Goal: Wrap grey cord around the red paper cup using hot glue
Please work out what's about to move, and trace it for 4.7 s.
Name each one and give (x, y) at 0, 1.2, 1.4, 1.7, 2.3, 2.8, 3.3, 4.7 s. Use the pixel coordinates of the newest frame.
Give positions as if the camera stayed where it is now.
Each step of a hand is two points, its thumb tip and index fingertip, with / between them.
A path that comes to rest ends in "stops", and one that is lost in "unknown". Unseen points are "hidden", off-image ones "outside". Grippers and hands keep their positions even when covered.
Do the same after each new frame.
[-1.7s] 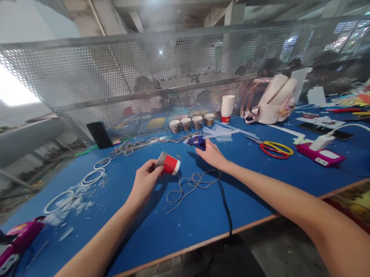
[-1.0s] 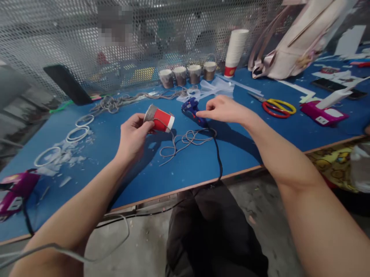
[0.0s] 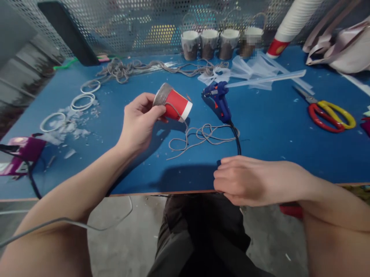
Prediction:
red paper cup: (173, 103) (176, 109) (175, 108) (171, 105) (170, 106) (172, 108) (172, 109) (175, 118)
blue hot glue gun: (217, 99) (217, 99) (217, 99) (223, 96) (211, 83) (205, 78) (203, 78) (208, 87)
left hand: (165, 109)/(164, 106) (169, 113)/(170, 115) (168, 112)/(169, 114) (164, 109)/(165, 112) (164, 109)/(166, 112) (164, 112)/(166, 114) (164, 113)/(167, 115) (173, 122)/(179, 121)
right hand: (229, 189)/(232, 197) (208, 120)/(208, 125) (237, 97)/(230, 94) (235, 97)/(229, 95) (227, 81)/(217, 83) (220, 82)/(214, 84) (216, 83)/(214, 83) (214, 95)/(216, 94)

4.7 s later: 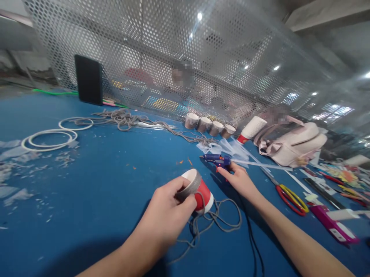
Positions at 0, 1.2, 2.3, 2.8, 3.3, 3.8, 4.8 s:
red paper cup: (198, 193) (202, 203) (184, 181) (181, 181) (192, 184) (204, 224) (208, 235)
blue hot glue gun: (220, 162) (229, 169) (235, 188) (233, 191) (250, 177) (239, 183) (232, 182)
left hand: (195, 199)/(202, 199) (196, 205)/(208, 182) (189, 203)/(214, 185) (189, 200)/(213, 187) (201, 198)/(203, 196) (214, 187)/(214, 180) (220, 191)/(218, 184)
right hand: (219, 167)/(217, 164) (224, 174)/(218, 171) (223, 200)/(213, 184) (223, 203)/(211, 186) (239, 184)/(229, 179) (230, 191)/(222, 179) (228, 187)/(219, 184)

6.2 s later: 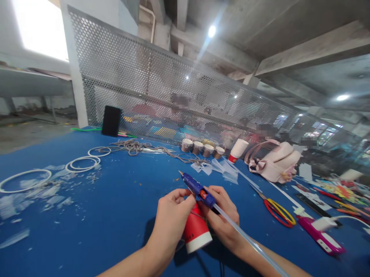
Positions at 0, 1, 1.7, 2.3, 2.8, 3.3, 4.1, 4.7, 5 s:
red paper cup: (196, 229) (200, 233) (199, 233) (203, 235) (212, 255) (206, 251) (197, 247) (204, 255) (197, 255)
blue hot glue gun: (199, 192) (202, 186) (201, 186) (215, 174) (206, 183) (208, 183) (202, 206) (201, 188) (193, 189)
grey cord: hidden (209, 225) (207, 225) (205, 218) stops
left hand: (197, 196)/(195, 199) (202, 195)/(193, 181) (199, 195)/(191, 183) (201, 198)/(201, 203) (216, 227)/(213, 231) (208, 213)/(205, 230) (202, 201)/(197, 205) (205, 207)/(198, 215) (201, 203)/(197, 200)
right hand: (204, 203)/(200, 193) (204, 185)/(200, 194) (206, 186)/(201, 195) (212, 180)/(212, 181) (205, 190)/(205, 184) (207, 192)/(206, 186) (219, 213)/(212, 202) (213, 207)/(209, 186) (207, 211)/(203, 194)

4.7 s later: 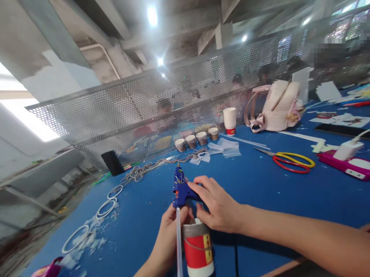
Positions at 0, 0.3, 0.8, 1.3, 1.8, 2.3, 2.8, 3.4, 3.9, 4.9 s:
red paper cup: (198, 248) (194, 249) (198, 249) (199, 250) (197, 252) (194, 254) (192, 250) (192, 247) (191, 249) (188, 242)
blue hot glue gun: (182, 191) (175, 196) (180, 198) (182, 199) (181, 200) (180, 203) (179, 198) (179, 198) (180, 197) (198, 182)
left hand: (189, 207)/(190, 214) (186, 205)/(189, 200) (194, 209)/(193, 207) (197, 210)/(195, 207) (196, 214)/(192, 208) (191, 211)/(189, 207) (188, 206)/(188, 205) (191, 205)/(190, 200) (190, 206)/(188, 209) (189, 205)/(190, 204)
right hand: (198, 202)/(188, 186) (193, 209)/(182, 197) (183, 194)/(190, 192) (189, 191)/(194, 197) (189, 194)/(195, 200) (189, 192)/(195, 196) (188, 215)/(185, 199) (191, 212)/(188, 200) (192, 209)/(186, 199) (193, 197)/(202, 199)

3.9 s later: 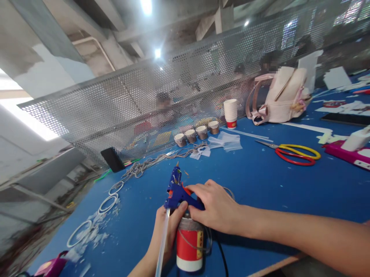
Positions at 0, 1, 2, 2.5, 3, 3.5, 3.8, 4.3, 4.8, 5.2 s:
red paper cup: (190, 245) (186, 237) (188, 230) (190, 232) (187, 232) (187, 227) (188, 230) (180, 224) (149, 194) (148, 200)
blue hot glue gun: (179, 192) (195, 178) (196, 186) (194, 188) (193, 188) (188, 185) (189, 185) (191, 185) (191, 174) (191, 183)
left hand: (188, 202)/(188, 204) (188, 200)/(189, 200) (191, 192)/(194, 199) (191, 195)/(195, 200) (188, 193)/(190, 201) (184, 191)/(187, 200) (185, 193)/(188, 200) (174, 191)/(179, 202) (154, 195)/(156, 192) (169, 198)/(174, 201)
right hand: (191, 204)/(185, 195) (191, 192)/(201, 194) (193, 195)/(200, 200) (192, 198)/(196, 202) (194, 203)/(197, 201) (189, 199)/(192, 196) (190, 199)/(190, 195) (191, 197)/(196, 195) (194, 182)/(196, 185) (191, 195)/(195, 194)

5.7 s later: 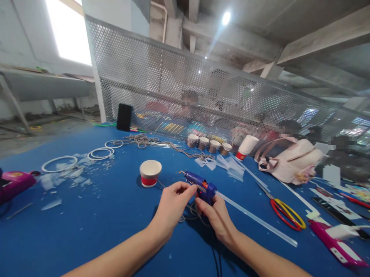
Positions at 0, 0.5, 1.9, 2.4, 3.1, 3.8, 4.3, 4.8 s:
red paper cup: (150, 173) (150, 173) (150, 173) (150, 173) (150, 174) (151, 173) (154, 175) (169, 175)
blue hot glue gun: (202, 187) (210, 186) (214, 178) (213, 182) stops
left hand: (198, 186)/(196, 193) (185, 188)/(183, 188) (178, 218)/(180, 217) (136, 179)/(136, 162) (147, 184)/(142, 159) (147, 184)/(145, 160) (149, 182)/(151, 178) (155, 181)/(154, 182)
right hand: (195, 198)/(195, 199) (200, 198)/(200, 199) (211, 184)/(214, 188) (220, 206)/(223, 219) unknown

